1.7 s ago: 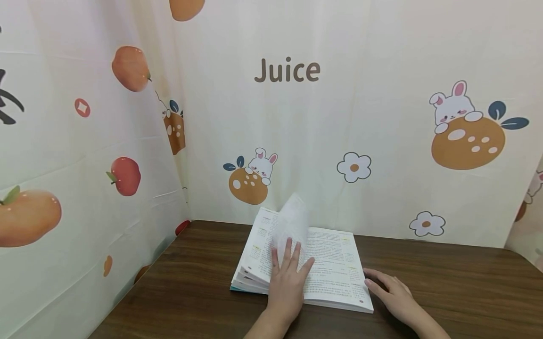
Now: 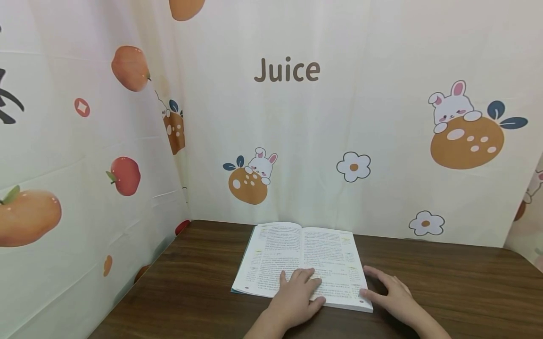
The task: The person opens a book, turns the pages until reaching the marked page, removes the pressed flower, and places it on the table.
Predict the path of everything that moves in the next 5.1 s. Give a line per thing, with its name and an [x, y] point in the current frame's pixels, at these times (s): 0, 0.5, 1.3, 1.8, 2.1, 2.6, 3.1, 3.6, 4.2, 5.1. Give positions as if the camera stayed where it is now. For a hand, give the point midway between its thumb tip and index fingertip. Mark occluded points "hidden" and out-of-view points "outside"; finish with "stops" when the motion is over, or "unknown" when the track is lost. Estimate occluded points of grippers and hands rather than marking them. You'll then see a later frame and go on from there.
left hand: [325, 293] [327, 295] [324, 293] [321, 287] [317, 273] [307, 265] [300, 262] [295, 260] [320, 280] [321, 292]

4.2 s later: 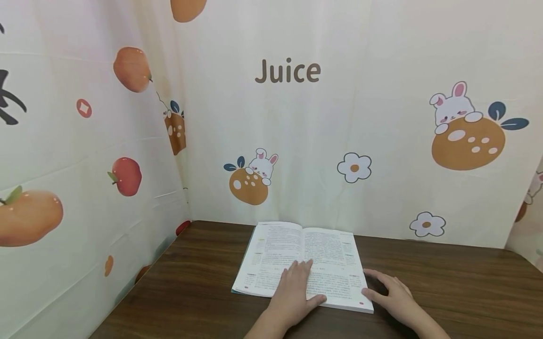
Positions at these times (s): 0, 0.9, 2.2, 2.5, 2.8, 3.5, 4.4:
left hand: [320, 280] [321, 293] [316, 279] [309, 272] [310, 268] [296, 260] [308, 277]

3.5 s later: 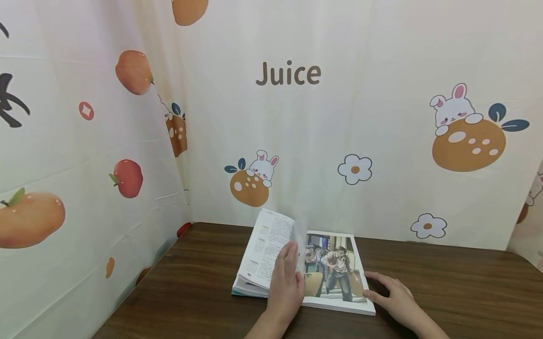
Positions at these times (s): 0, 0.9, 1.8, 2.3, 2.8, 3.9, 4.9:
left hand: [297, 262] [309, 279] [328, 301] [327, 299] [323, 292] [310, 282] [319, 291]

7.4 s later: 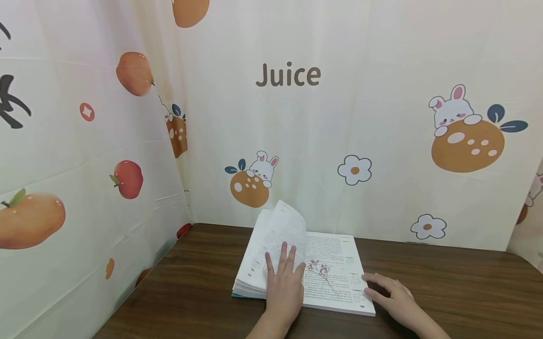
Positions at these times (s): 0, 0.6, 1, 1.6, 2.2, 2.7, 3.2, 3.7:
pressed pink flower sprig: [322, 273] [322, 273] [322, 273] [323, 272] [348, 266] [401, 263] stops
left hand: [304, 276] [311, 281] [311, 287] [311, 289] [311, 288] [292, 273] [251, 260] [231, 247]
right hand: [364, 286] [363, 287] [342, 290] [343, 294] [372, 284] [419, 283] [403, 277] [370, 279]

